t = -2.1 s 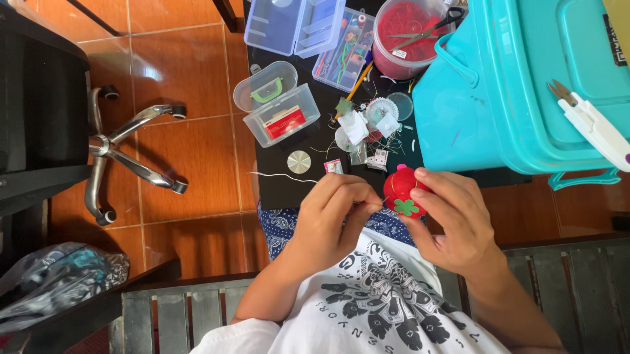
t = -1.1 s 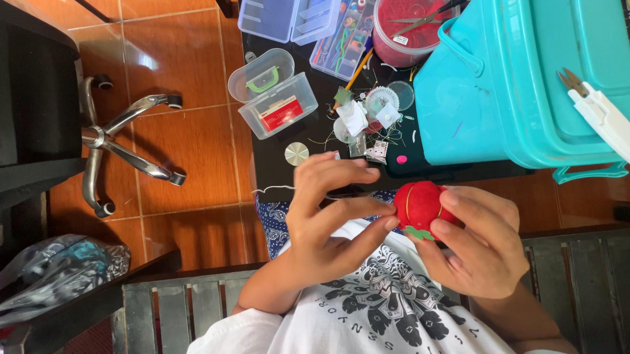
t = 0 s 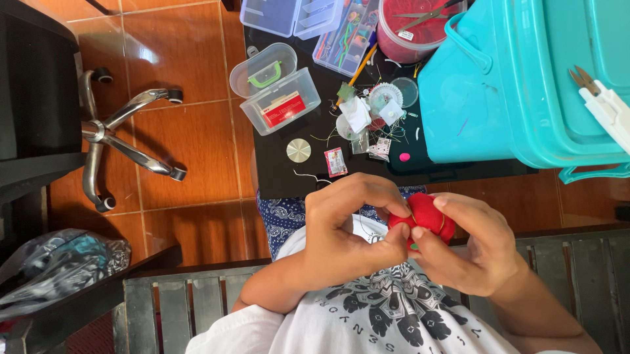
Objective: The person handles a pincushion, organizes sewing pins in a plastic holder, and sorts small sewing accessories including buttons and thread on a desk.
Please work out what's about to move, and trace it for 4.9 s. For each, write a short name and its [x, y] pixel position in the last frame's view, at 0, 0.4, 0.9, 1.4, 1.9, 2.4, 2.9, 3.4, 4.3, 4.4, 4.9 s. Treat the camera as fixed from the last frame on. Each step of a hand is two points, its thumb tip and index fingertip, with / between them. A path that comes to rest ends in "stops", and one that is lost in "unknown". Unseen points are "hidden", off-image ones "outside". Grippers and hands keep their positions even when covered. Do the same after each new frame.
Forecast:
red tomato pincushion: [423, 221] [425, 223] [421, 226] [442, 218] [370, 173] [365, 174] [366, 179] [365, 179] [366, 172] [362, 171] [326, 167]
white thread strand: [311, 176] [322, 176] [321, 196] [319, 218] [292, 174] [293, 178] [295, 182] [295, 183] [304, 166] [303, 165] [372, 134]
left hand: [404, 228]/[399, 212] [408, 233]/[404, 213] [405, 232]/[401, 213] [417, 253]/[424, 251] [362, 168]/[357, 165] [358, 172]/[353, 166] [359, 174]/[356, 169] [359, 175]/[355, 172] [368, 189]/[367, 156] [366, 187]/[363, 153] [331, 182]/[321, 149]
right hand: [409, 234]/[419, 230] [412, 243]/[420, 239] [400, 245]/[421, 235] [423, 212]/[458, 241] [370, 177]/[373, 158] [367, 175]/[370, 162] [369, 173]/[372, 166] [366, 173]/[370, 169] [377, 157]/[381, 158] [380, 156]/[383, 156] [412, 108]/[415, 109]

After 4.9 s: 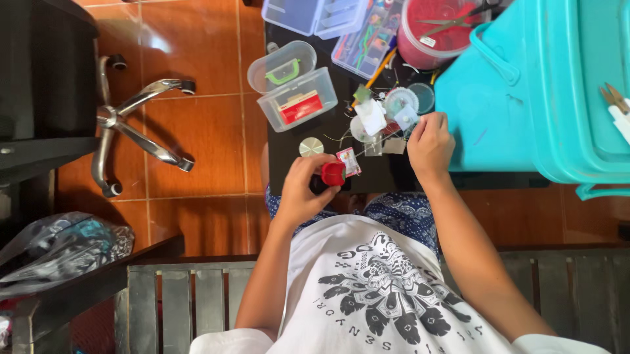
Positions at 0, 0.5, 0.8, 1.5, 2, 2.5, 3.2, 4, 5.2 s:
red tomato pincushion: [333, 174] [327, 194] [323, 224] [372, 232] [397, 230] [420, 244] [342, 169] [342, 171] [359, 190]
white thread snips: [620, 116] [620, 116] [620, 116] [620, 116] [620, 116] outside outside outside outside
white fabric scrap: [371, 116] [371, 116] [371, 116] [371, 116] [371, 116] [371, 116] [371, 116] [371, 116] [389, 127]
white thread strand: [379, 144] [367, 156] hidden hidden hidden hidden hidden hidden hidden
left hand: [337, 189]/[330, 156] [338, 201]/[326, 175] [342, 226]/[325, 202] [375, 245]/[367, 226] [378, 244]/[389, 227] [391, 240]/[391, 221] [344, 179]/[333, 154] [350, 171]/[328, 140] [375, 113]/[373, 118]
right hand: [420, 120]/[423, 122] [434, 110]/[438, 112] [429, 106]/[436, 106] [414, 121]/[419, 116] [591, 161]/[594, 149] outside outside [560, 145]/[609, 113] [389, 142]/[406, 130]

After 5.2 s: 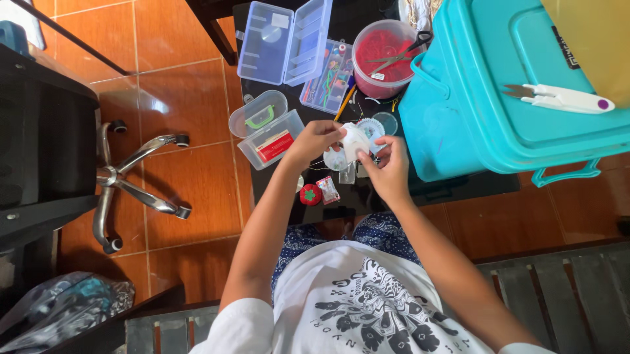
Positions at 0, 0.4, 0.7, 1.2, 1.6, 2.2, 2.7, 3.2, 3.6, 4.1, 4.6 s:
white fabric scrap: [355, 142] [367, 138] [377, 139] [376, 143] [374, 135] [381, 127] [377, 125] [365, 126] [367, 130] [376, 161] [384, 187]
left hand: [345, 131]/[346, 136] [352, 132]/[352, 140] [337, 134]/[337, 137] [369, 142]/[367, 138] [355, 123]/[352, 119] [359, 142]/[360, 117] [347, 122]/[352, 122] [327, 104]/[342, 107] [329, 110]/[347, 102] [321, 133]/[352, 126] [319, 156]/[350, 142]
right hand: [361, 155]/[374, 142] [366, 156]/[373, 147] [390, 140]/[391, 138] [382, 145]/[383, 138] [393, 124]/[394, 122] [395, 108]/[399, 114] [393, 104]/[388, 101] [389, 105]/[386, 103] [403, 112]/[398, 98] [435, 139]/[437, 124] [457, 168]/[464, 156]

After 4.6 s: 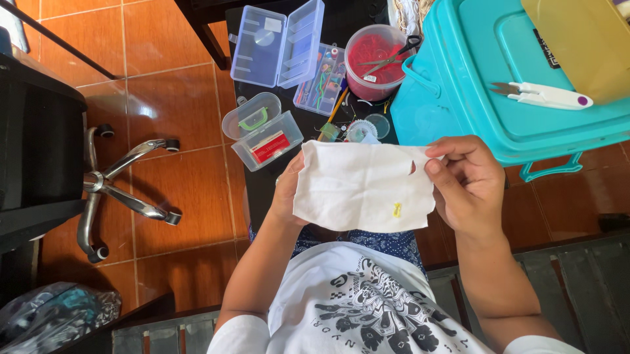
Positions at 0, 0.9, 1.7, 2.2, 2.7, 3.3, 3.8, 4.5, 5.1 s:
red tomato pincushion: [299, 193] [299, 193] [299, 193] [299, 193] [299, 193] [299, 193] [287, 184] [299, 188] [296, 184]
white fabric scrap: [364, 186] [374, 168] [404, 157] [341, 174] [337, 176] [347, 21] [330, 27] stops
small pale blue square packet: hidden hidden hidden [359, 135] [359, 135] [359, 135] [359, 135] [359, 151] [363, 163]
left hand: [302, 158]/[332, 144] [328, 136]/[338, 149] [336, 124]/[360, 125] [319, 163]/[334, 139] [301, 167]/[314, 151] [283, 197]/[289, 191] [307, 204]/[281, 178] [309, 198]/[292, 180] [307, 194]/[289, 176]
right hand: [432, 166]/[438, 154] [423, 139]/[421, 139] [440, 111]/[429, 113] [347, 180]/[339, 162] [352, 171]/[353, 173] [354, 7]/outside [334, 58]/[334, 59] [358, 160]/[357, 145] [364, 169]/[362, 163]

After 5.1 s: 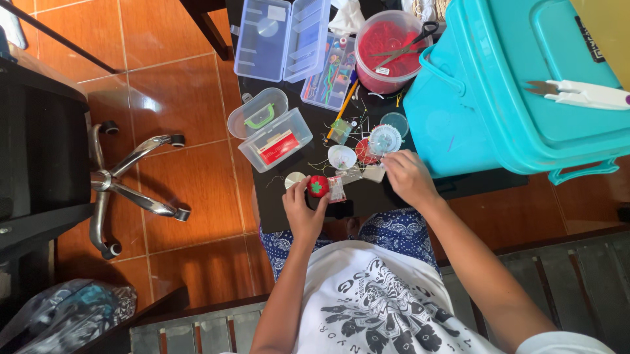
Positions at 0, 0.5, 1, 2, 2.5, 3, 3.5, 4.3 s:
round white pin wheel: [385, 141] [375, 142] [369, 139] [398, 121] [417, 111] outside hidden hidden
left hand: [328, 196]/[309, 178] [336, 201]/[307, 177] [335, 201]/[309, 179] [380, 141]/[353, 110] [363, 137]/[366, 143] [350, 112]/[344, 119] [329, 124]/[326, 114] outside
right hand: [388, 168]/[386, 161] [378, 154]/[389, 122] [380, 137]/[386, 111] [406, 118]/[419, 110] [412, 112]/[421, 108] [388, 37]/[397, 33] outside outside

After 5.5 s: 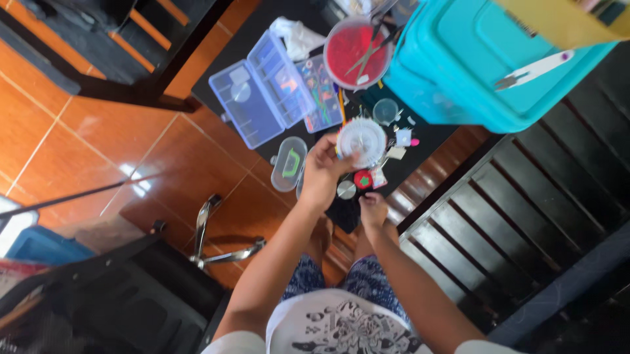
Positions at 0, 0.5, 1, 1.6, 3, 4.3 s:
round white pin wheel: [361, 144] [376, 145] [356, 141] [598, 223] outside outside
left hand: [356, 155]/[350, 140] [370, 153]/[364, 140] [355, 148]/[346, 140] outside/[523, 167] outside outside
right hand: [361, 193]/[368, 191] [352, 193]/[360, 191] [356, 209]/[359, 210] outside unknown

